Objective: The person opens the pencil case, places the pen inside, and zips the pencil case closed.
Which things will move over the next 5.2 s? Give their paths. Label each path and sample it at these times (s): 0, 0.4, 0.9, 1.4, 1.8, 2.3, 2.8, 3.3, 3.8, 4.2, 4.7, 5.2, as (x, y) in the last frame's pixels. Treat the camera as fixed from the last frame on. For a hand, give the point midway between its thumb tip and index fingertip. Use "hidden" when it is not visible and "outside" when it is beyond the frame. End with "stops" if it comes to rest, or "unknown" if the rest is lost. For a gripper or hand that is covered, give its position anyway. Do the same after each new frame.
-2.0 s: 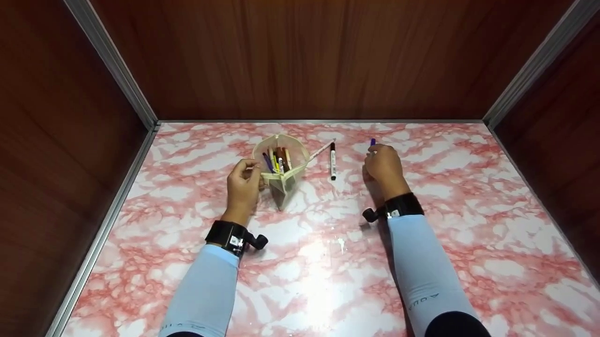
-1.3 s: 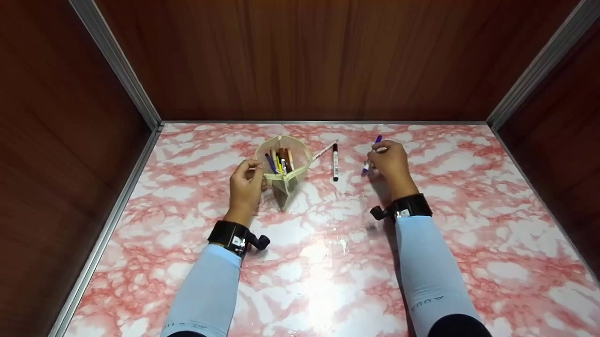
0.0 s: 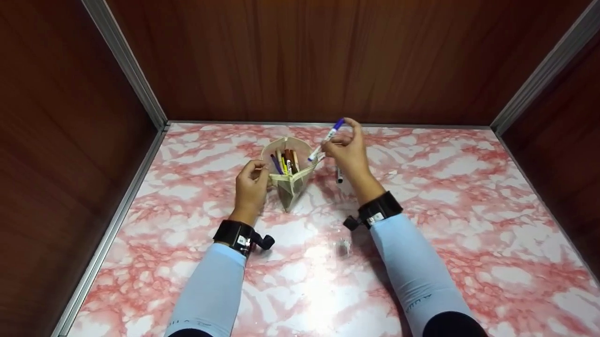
white marker with purple cap: (326, 139) (302, 149) (289, 164) (298, 162) stops
white marker with black cap: (338, 171) (338, 171) (338, 171) (338, 171) (338, 171) (344, 165) (355, 166) (361, 168) (356, 160) (338, 148) (315, 151) (296, 165)
right hand: (337, 128) (309, 138) (302, 151) (339, 141) (347, 150) (342, 162) (356, 162) (363, 157) (361, 145) (347, 135) (327, 139) (305, 155)

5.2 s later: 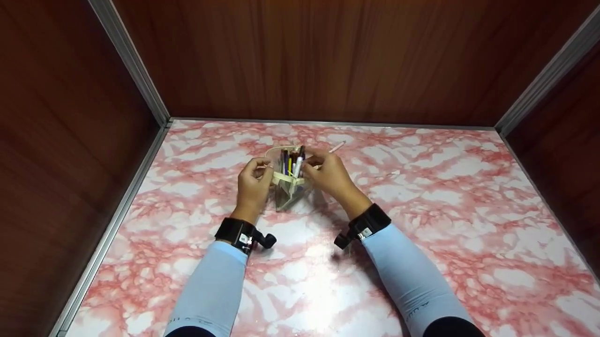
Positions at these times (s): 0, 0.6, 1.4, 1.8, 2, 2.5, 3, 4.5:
thin pale pink pen: (334, 149) (334, 149) (334, 149) (332, 150) (333, 151) (341, 150) (350, 156) (304, 166)
right hand: (308, 154) (305, 166) (331, 156) (330, 153) (328, 152) (340, 156) (356, 154) (315, 153)

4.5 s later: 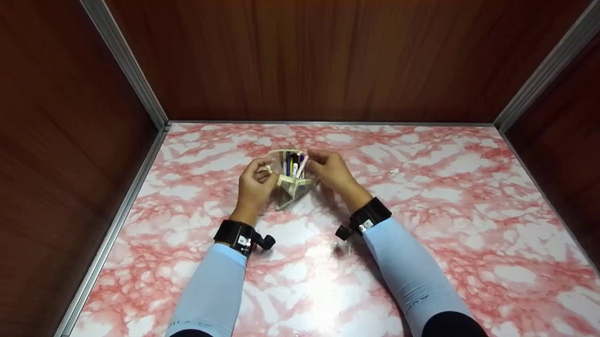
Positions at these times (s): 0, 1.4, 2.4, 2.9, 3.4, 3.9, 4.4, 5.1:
translucent beige mesh pencil case: (292, 179) (305, 166) (307, 162) (306, 162) (305, 162) (305, 163) (305, 164) (315, 163)
white marker with purple cap: (302, 160) (316, 164) hidden hidden hidden hidden hidden hidden
left hand: (281, 164) (302, 184) (310, 170) (310, 171) (310, 173) (312, 171) (310, 174) (314, 185)
right hand: (313, 153) (330, 144) (313, 161) (310, 170) (312, 171) (313, 165) (315, 159) (328, 129)

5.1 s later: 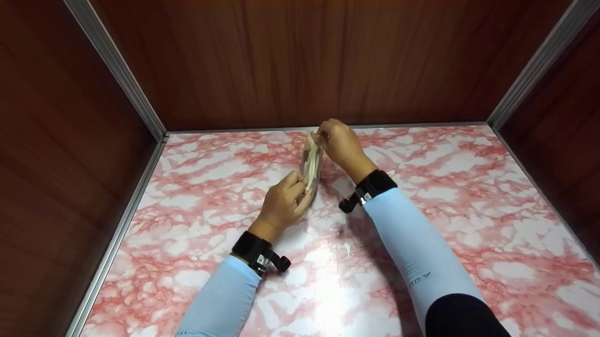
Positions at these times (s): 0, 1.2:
right hand: (323, 134) (325, 122)

